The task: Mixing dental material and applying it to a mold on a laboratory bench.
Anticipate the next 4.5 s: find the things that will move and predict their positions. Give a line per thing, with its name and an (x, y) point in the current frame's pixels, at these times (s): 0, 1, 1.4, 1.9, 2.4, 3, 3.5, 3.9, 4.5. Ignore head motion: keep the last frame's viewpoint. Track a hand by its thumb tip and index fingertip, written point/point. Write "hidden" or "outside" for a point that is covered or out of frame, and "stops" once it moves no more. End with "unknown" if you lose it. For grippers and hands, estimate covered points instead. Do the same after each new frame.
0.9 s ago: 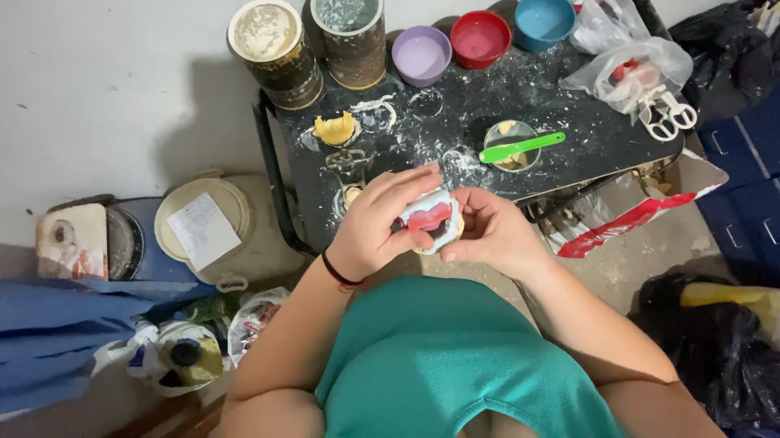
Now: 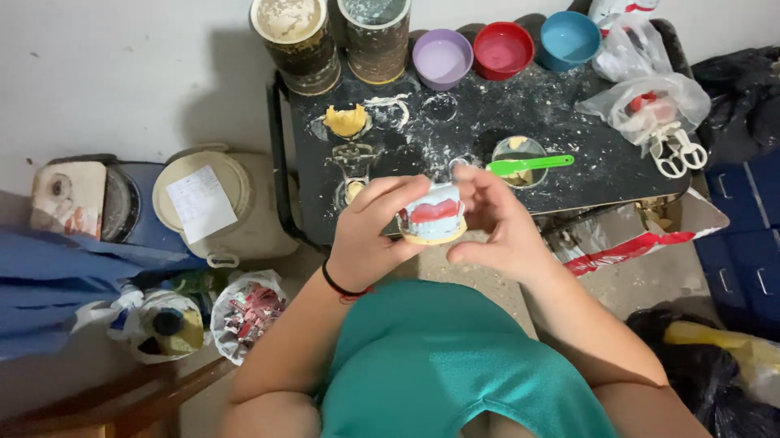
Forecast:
pale blue dental cast with red wax: (431, 215) (323, 262) (320, 263) (351, 252) (351, 189) stops
left hand: (437, 234)/(424, 186) (325, 268)/(297, 241) (323, 280)/(298, 246) (350, 277)/(342, 235) (350, 207)/(340, 177) (346, 208)/(343, 185) (327, 204)/(343, 188) (325, 204)/(341, 187) (321, 202)/(333, 181)
right hand: (445, 263)/(454, 172) (350, 272)/(344, 223) (350, 276)/(346, 227) (367, 265)/(367, 233) (364, 198)/(359, 173) (365, 197)/(360, 178) (374, 192)/(359, 182) (375, 192)/(359, 183) (353, 165)/(352, 159)

